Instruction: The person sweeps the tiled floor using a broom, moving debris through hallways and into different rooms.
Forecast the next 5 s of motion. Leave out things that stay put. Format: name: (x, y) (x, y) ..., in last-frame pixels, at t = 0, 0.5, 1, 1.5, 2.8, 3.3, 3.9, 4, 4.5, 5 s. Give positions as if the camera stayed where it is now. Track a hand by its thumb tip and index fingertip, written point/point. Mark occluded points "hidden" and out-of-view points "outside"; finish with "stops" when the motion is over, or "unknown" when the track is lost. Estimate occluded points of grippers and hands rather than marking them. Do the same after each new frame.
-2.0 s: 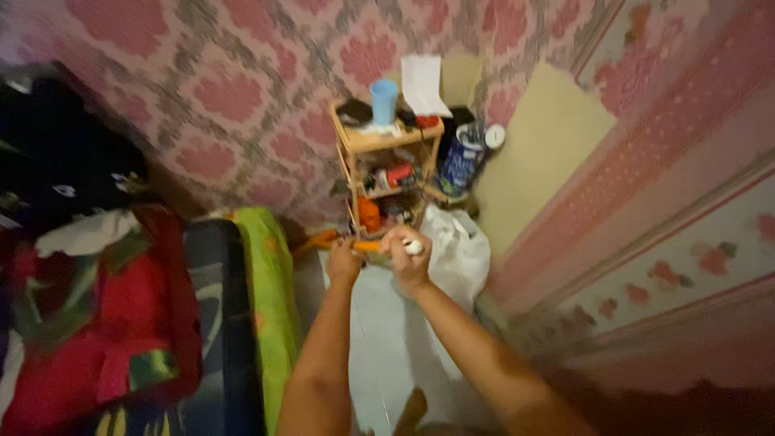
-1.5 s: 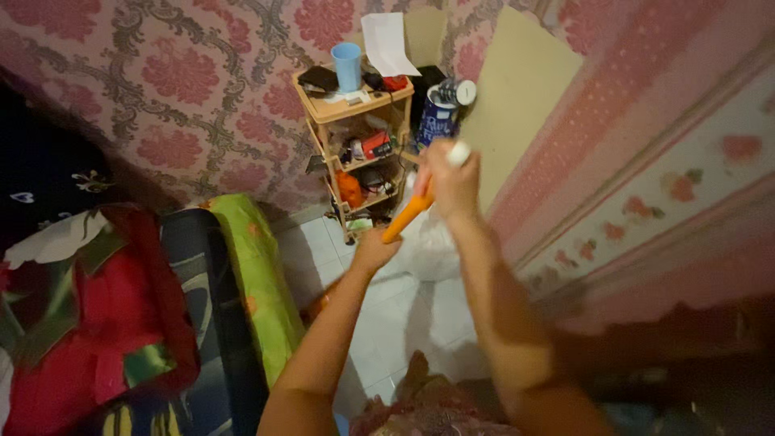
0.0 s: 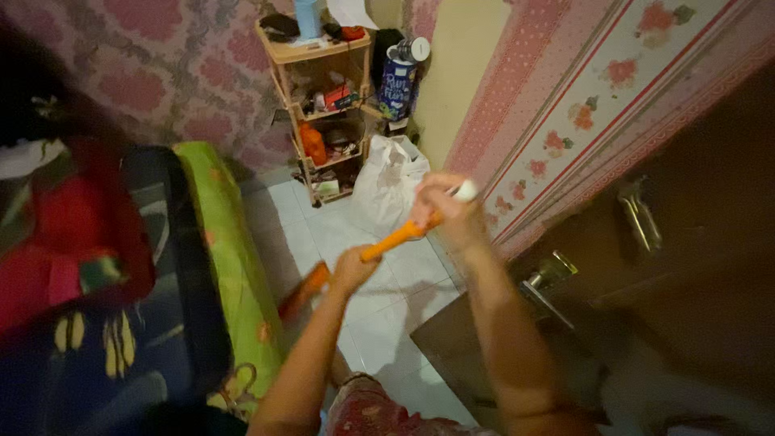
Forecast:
orange broom: (361, 258) (377, 251) (419, 288) (365, 265) (429, 182) (440, 214) (435, 253) (434, 244) (372, 226) (252, 148)
left hand: (379, 259)/(376, 257) (391, 243)/(386, 234) (431, 275)/(418, 284) (384, 257)/(373, 252) (433, 237)/(427, 240) (449, 256)/(442, 258) (441, 307)/(435, 302) (430, 302)/(427, 302) (363, 293)/(362, 289) (247, 222)/(254, 233)
right hand: (426, 193)/(424, 204) (474, 166)/(469, 191) (472, 145)/(476, 173) (403, 217)/(411, 239) (477, 52)/(479, 70) (525, 101)/(517, 120) (550, 175)/(545, 182) (540, 162)/(535, 176) (399, 147)/(370, 152) (147, 1)/(134, 22)

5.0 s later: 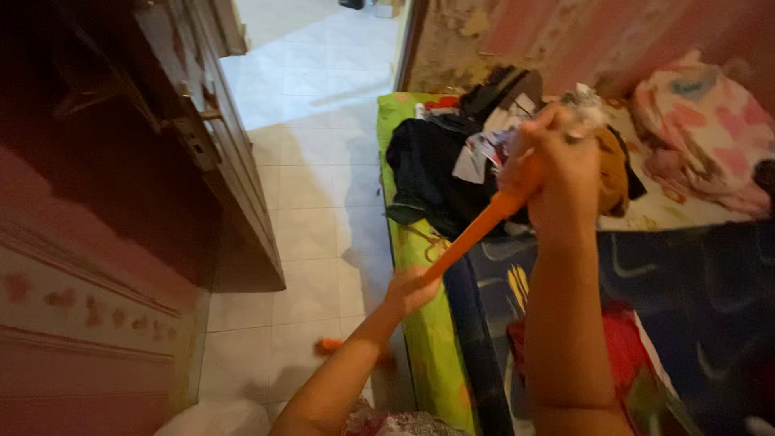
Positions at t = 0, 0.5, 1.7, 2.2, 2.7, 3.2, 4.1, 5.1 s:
orange broom: (434, 271) (407, 278) (374, 235) (261, 268) (208, 257) (255, 210) (425, 157) (394, 164)
brown wooden door: (194, 133) (194, 133) (194, 133) (194, 133) (194, 133) (194, 133) (204, 86) (308, 67)
left hand: (436, 273)/(431, 268) (411, 269)/(405, 259) (396, 231)/(380, 226) (272, 260)/(271, 256) (234, 254)/(234, 254) (270, 215)/(265, 191) (242, 119)/(209, 122) (398, 188)/(397, 182)
right hand: (532, 131)/(539, 139) (459, 283)/(459, 296) (387, 213)/(402, 234) (248, 178)/(267, 196) (103, 110)/(140, 136) (272, 72)/(288, 95) (442, 12)/(452, 31) (429, 3)/(435, 14)

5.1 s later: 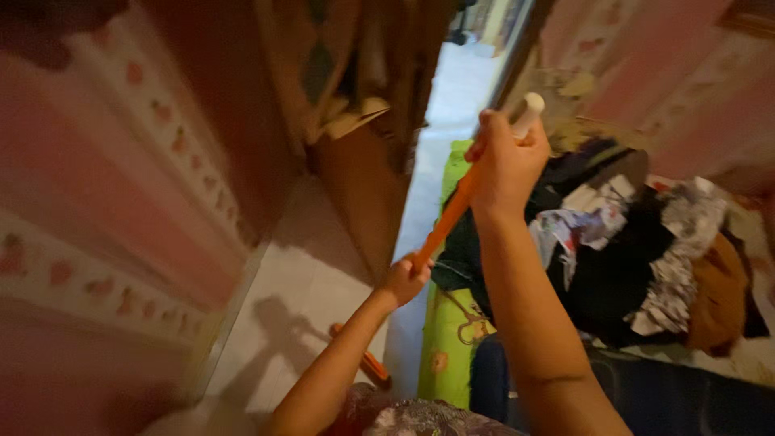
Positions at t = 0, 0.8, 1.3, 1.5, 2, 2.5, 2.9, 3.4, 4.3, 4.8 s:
orange broom: (421, 258) (333, 205) (311, 137) (318, 132) (348, 134) (346, 110) (338, 160) (391, 161) (449, 142) (477, 171)
brown wooden door: (363, 127) (366, 41) (366, 41) (366, 41) (366, 41) (366, 41) (366, 41) (366, 41) (366, 41) (400, 32)
left hand: (429, 272)/(431, 262) (347, 213)/(345, 214) (322, 166)/(328, 171) (323, 162)/(322, 161) (352, 144)/(354, 147) (365, 149)/(375, 152) (347, 194)/(357, 194) (400, 188)/(403, 190) (454, 199)/(468, 177) (480, 127)/(472, 94)
right hand: (491, 107)/(496, 119) (349, 125)/(358, 142) (345, 15)/(337, 23) (338, 38)/(339, 54) (378, 89)/(377, 98) outside/(347, 4) (384, 39)/(379, 60) (414, 48)/(416, 59) (565, 74)/(565, 104) (589, 88)/(581, 107)

